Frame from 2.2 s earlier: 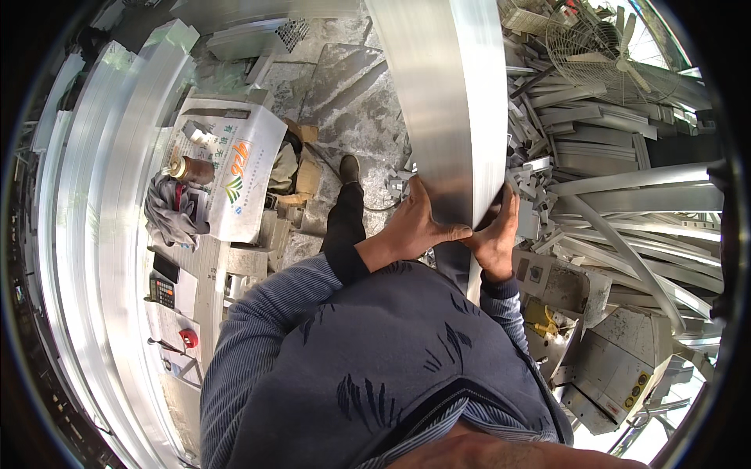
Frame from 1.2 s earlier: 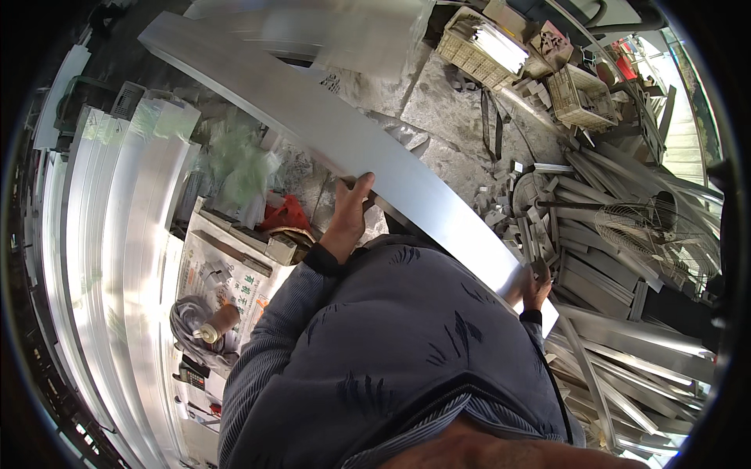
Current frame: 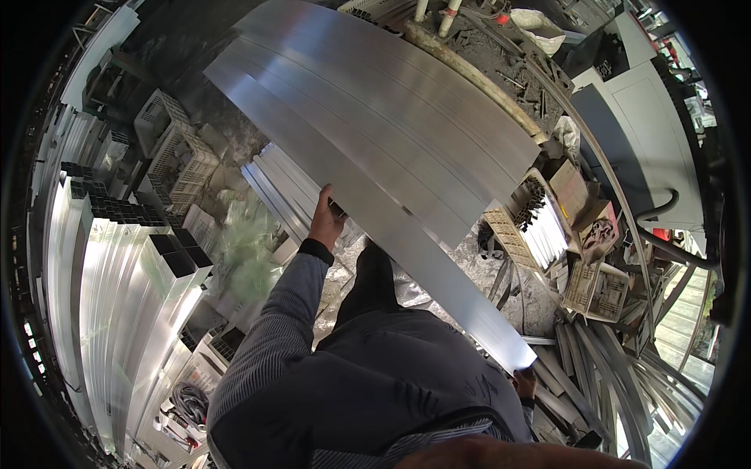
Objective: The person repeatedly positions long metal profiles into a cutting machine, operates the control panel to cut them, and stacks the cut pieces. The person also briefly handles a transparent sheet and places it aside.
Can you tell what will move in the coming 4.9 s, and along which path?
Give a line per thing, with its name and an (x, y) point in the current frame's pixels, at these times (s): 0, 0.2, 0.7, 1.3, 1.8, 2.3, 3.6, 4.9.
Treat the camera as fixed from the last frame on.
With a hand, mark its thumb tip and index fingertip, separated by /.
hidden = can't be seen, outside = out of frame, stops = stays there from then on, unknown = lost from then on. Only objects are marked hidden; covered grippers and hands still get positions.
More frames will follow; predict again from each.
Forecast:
cut aluminium rectangular tube: (358, 197) (362, 170) (367, 137) (370, 137) (357, 138) (362, 140) (362, 140) hidden
left hand: (328, 186)/(339, 184) (317, 137)/(329, 138) (312, 88)/(322, 90) (333, 114)/(335, 122) (344, 273)/(337, 276) (361, 321)/(350, 317) (365, 405)/(360, 400) (378, 443)/(380, 438)
right hand: (515, 373)/(518, 371) (512, 332)/(515, 330) (490, 251)/(492, 247) (481, 229)/(484, 226) (481, 218)/(478, 219) (476, 214)/(472, 215) (440, 301)/(443, 300) (298, 429)/(295, 424)

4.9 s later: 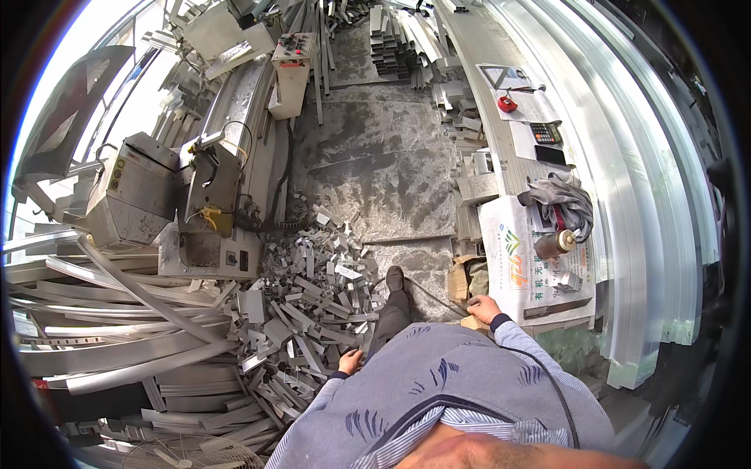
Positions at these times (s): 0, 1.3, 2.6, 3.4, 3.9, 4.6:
long aluminium rectangular tube: hidden outside outside outside (253, 2) outside
left hand: (364, 348)/(363, 345) (317, 161)/(317, 166) (277, 106)/(276, 112) (256, 41)/(256, 44) (253, 13)/(255, 20) (244, 20)/(246, 22)
right hand: (468, 312)/(470, 306) (435, 120)/(438, 122) (336, 21)/(336, 23) (272, 20)/(273, 18) stops

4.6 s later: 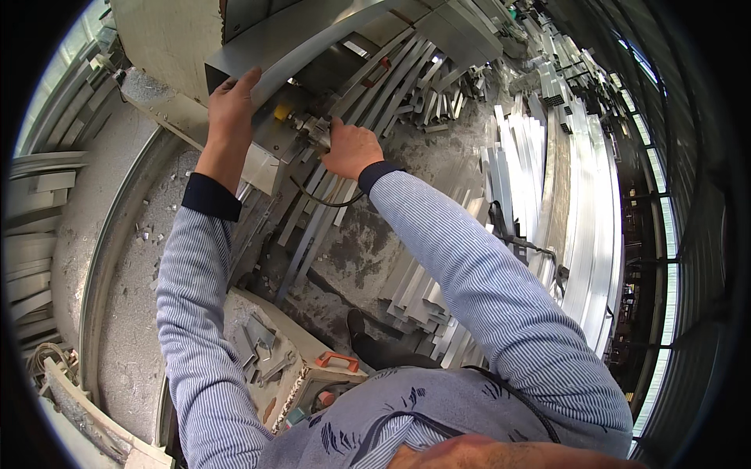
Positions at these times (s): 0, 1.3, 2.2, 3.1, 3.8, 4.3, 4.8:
long aluminium rectangular tube: (340, 23) (223, 92) hidden (100, 464) hidden hidden hidden
left hand: (254, 69)/(254, 74) (102, 437)/(87, 428) (124, 419)/(85, 410) (135, 434)/(94, 423) outside/(99, 464) unknown
right hand: (330, 154)/(341, 128) (326, 148)/(334, 126) (314, 340)/(316, 308) (143, 275)/(159, 252) (104, 356)/(109, 344) (112, 446)/(119, 445) (117, 444)/(121, 440)

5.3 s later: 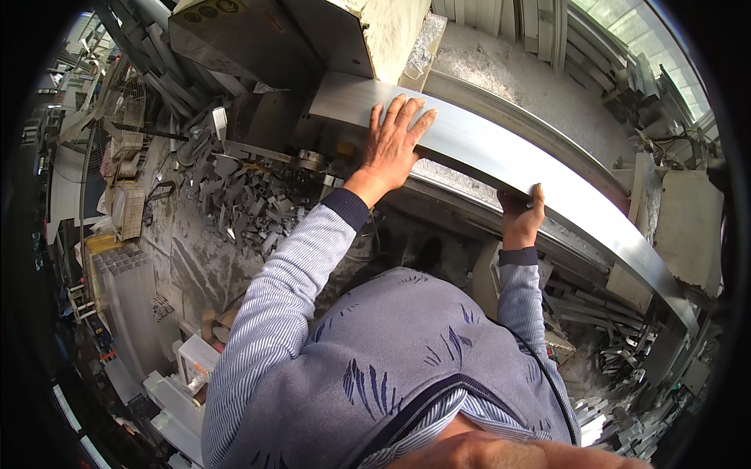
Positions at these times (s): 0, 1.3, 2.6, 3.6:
long aluminium rectangular tube: (528, 166) (533, 172) (616, 231) (627, 228)
left hand: (413, 149)/(436, 114) (460, 165)/(484, 119) (440, 152)/(469, 110) (430, 134)/(460, 96)
right hand: (540, 186)/(527, 183) (541, 183)/(528, 180) (615, 227)/(601, 222) (500, 363)/(506, 367)

